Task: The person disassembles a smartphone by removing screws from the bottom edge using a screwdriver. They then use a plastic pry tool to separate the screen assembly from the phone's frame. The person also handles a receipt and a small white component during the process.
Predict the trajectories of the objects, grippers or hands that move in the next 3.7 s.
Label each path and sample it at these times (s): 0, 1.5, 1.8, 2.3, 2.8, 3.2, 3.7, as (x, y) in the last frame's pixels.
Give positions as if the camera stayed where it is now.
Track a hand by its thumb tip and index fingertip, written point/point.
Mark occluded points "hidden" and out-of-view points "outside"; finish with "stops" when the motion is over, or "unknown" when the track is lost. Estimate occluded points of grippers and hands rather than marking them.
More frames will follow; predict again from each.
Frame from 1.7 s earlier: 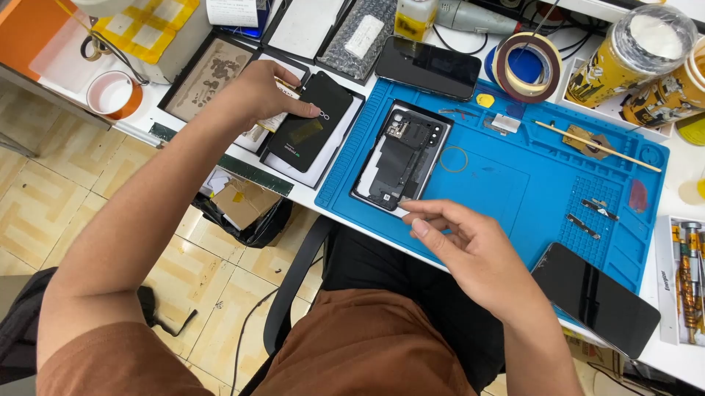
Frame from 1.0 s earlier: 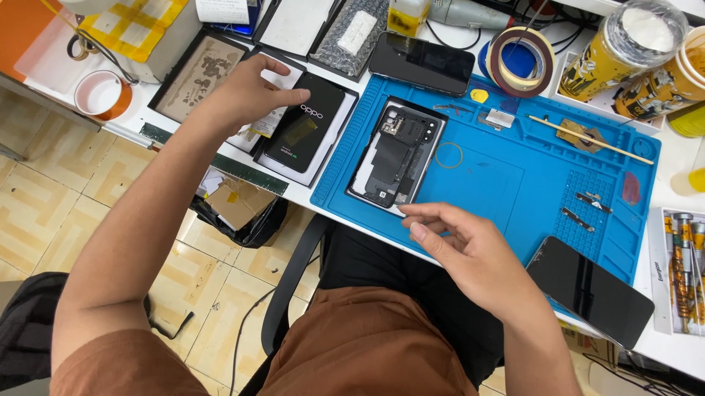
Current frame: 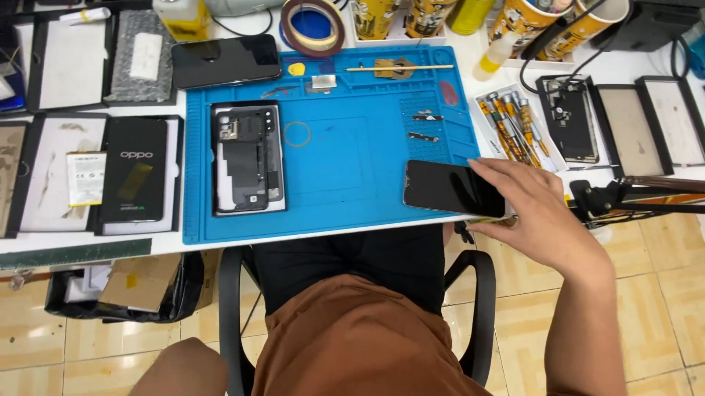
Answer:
silver iPhone with black screen: (455, 189) (343, 192) (343, 193) (335, 197) (318, 197) (318, 197) (312, 192)
right hand: (472, 232)/(470, 165) (338, 226)/(372, 165) (339, 228)/(373, 161) (335, 230)/(359, 176) (150, 254)/(139, 220) (166, 249)/(155, 218) (300, 217)/(324, 166)

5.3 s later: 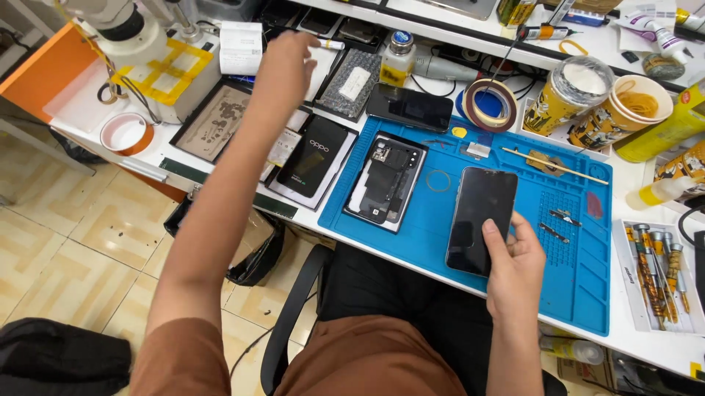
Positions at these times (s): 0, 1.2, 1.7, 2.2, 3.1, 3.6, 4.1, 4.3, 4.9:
silver iPhone with black screen: (481, 220) (441, 230) (456, 223) (469, 217) (462, 220) stops
white paper receipt: hidden (199, 233) (196, 234) (135, 227) (359, 265) (368, 264) (368, 260) (371, 257) (380, 260)
left hand: (310, 62)/(318, 44) (236, 347)/(242, 349) (211, 255)/(195, 249) (130, 247)/(121, 231) (333, 296)/(337, 236) (343, 296)/(345, 236) (343, 297)/(346, 237) (345, 299)/(349, 240) (352, 303)/(358, 241)
right hand: (488, 224)/(497, 203) (451, 225)/(461, 224) unknown

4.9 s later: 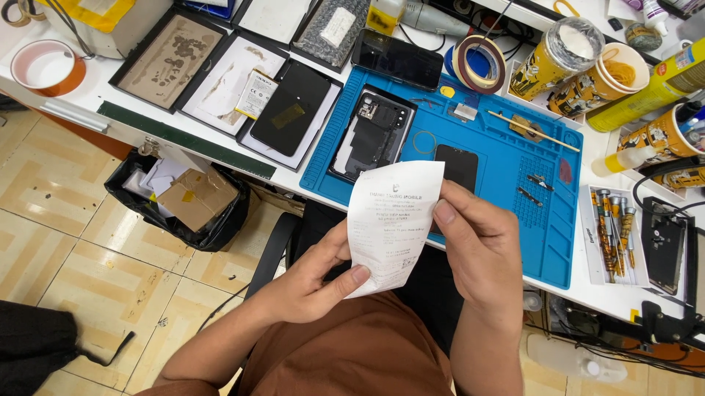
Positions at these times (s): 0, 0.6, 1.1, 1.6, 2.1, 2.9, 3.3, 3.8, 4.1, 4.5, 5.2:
white paper receipt: (391, 228) (384, 304) (421, 312) (424, 327) (421, 319) (419, 318) (422, 324) (411, 310) (414, 313) (417, 302) (409, 296)
left hand: (362, 274)/(370, 208) (364, 282)/(328, 209) (414, 298)/(414, 261) (426, 297)/(428, 279) (428, 311)/(438, 304) (420, 296)/(420, 290) (430, 301)/(435, 276) (417, 304)/(420, 291) (414, 299)/(428, 291) (418, 297)/(427, 286) (418, 302)/(421, 292)
right hand: (439, 208)/(428, 177) (385, 373)/(422, 306) (439, 291)/(435, 286) (447, 294)/(443, 287) (438, 305)/(435, 294) (431, 301)/(423, 291) (431, 302)/(423, 293) (422, 297)/(414, 292) (424, 299)/(417, 290) (425, 296)/(420, 285) (419, 299)/(416, 290)

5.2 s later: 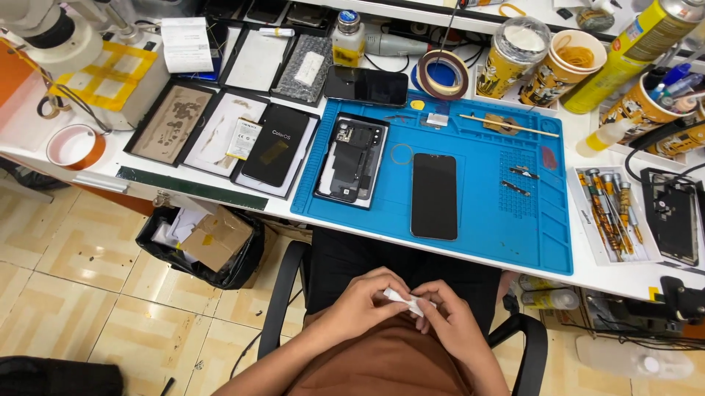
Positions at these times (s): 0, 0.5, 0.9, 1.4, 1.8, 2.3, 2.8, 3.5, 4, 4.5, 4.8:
white paper receipt: (404, 301) (406, 311) (401, 331) (398, 333) (395, 342) (440, 318) (428, 315) (492, 296) (447, 290) (434, 357) (432, 306)
yellow rubber band: (401, 154) (401, 154) hidden hidden hidden (431, 247) (432, 302) (452, 306) (432, 324) (413, 342) hidden
left hand: (408, 305)/(410, 294) (416, 227)/(418, 215) (388, 135)/(400, 134) (389, 136)/(405, 140) (403, 131)/(415, 130) (430, 235)/(441, 218) (420, 302)/(430, 281) (433, 324)/(426, 322) (435, 343)/(454, 317) (417, 307)/(410, 339) (417, 303)/(430, 298)
right hand: (416, 304)/(412, 296) (409, 319)/(393, 308) (397, 334)/(391, 339) (395, 334)/(395, 343) (390, 346)/(384, 342) (438, 319)/(437, 277) (428, 315)/(424, 307) (509, 297)/(482, 292) (446, 299)/(440, 281) (425, 348)/(419, 344) (424, 303)/(433, 288)

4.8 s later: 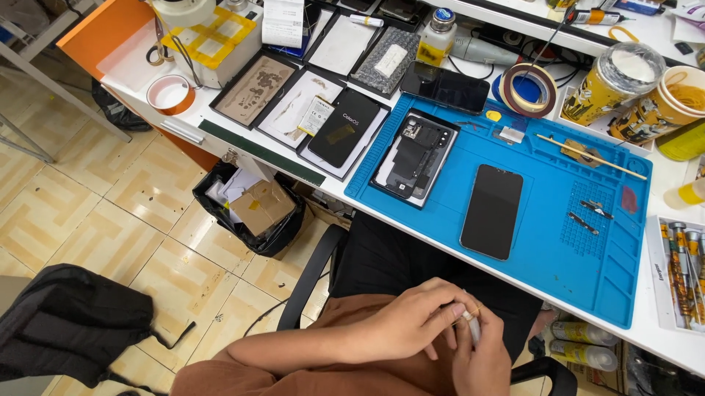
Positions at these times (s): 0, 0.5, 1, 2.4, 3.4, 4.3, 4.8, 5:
silver iPhone with black screen: (492, 211) (492, 211) (492, 211) (492, 211) (486, 202) (573, 223) (546, 199) (546, 198)
white paper receipt: (470, 323) (447, 316) (318, 143) (314, 86) stops
red tape roll with white core: (171, 95) (171, 95) (171, 95) (510, 52) (518, 79) stops
left hand: (462, 313)/(476, 313) (459, 327)/(467, 321) (340, 160)/(336, 140) (517, 94)/(522, 89) (535, 308)/(552, 314) (563, 239)/(624, 187) (559, 202)/(559, 169) (569, 207)/(552, 173)
right hand: (461, 318)/(472, 306) (444, 327)/(460, 284) (444, 326)/(444, 280) (430, 347)/(412, 314) (464, 218)/(531, 211) (582, 243)/(623, 156) (588, 214)/(597, 172) (595, 216)/(600, 176)

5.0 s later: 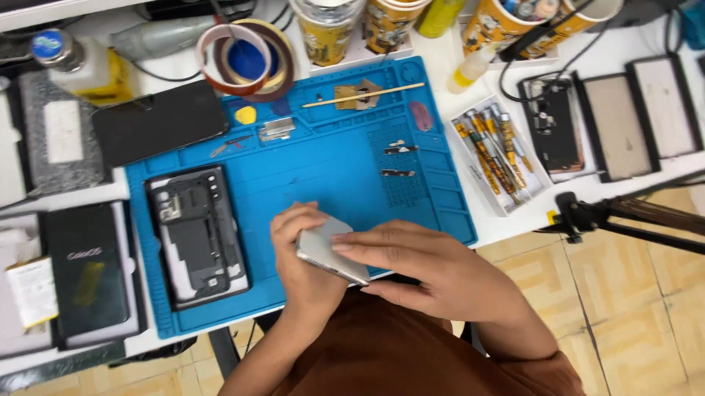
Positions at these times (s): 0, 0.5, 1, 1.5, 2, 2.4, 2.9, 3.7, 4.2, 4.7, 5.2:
silver iPhone with black screen: (332, 250) (325, 254) (315, 251) (314, 252) (315, 253) (316, 252) (315, 252) (326, 247) (336, 254) (344, 251) (338, 251)
silver and orange precision screwdriver: hidden hidden hidden (511, 130) (531, 122) (518, 138) hidden hidden hidden hidden hidden
silver and orange precision screwdriver: hidden hidden hidden hidden hidden hidden (493, 144) (543, 116) (391, 164) (345, 209) (315, 252)
left hand: (358, 240)/(317, 224) (382, 259)/(312, 237) (378, 248)/(303, 231) (379, 247)/(306, 230) (378, 248)/(304, 228) (380, 249)/(306, 229) (379, 248)/(306, 229) (362, 247)/(276, 230) (366, 250)/(294, 244) (362, 247)/(299, 240) (361, 249)/(300, 239)
right hand: (372, 286)/(346, 249) (517, 172)/(512, 159) (489, 156)/(495, 135) (516, 148)/(522, 130) (533, 141)/(531, 126) (506, 147)/(512, 123) (502, 146)/(495, 133) (528, 126)/(546, 118) (364, 213)/(474, 90) (317, 236)/(359, 169) (304, 249)/(281, 259)

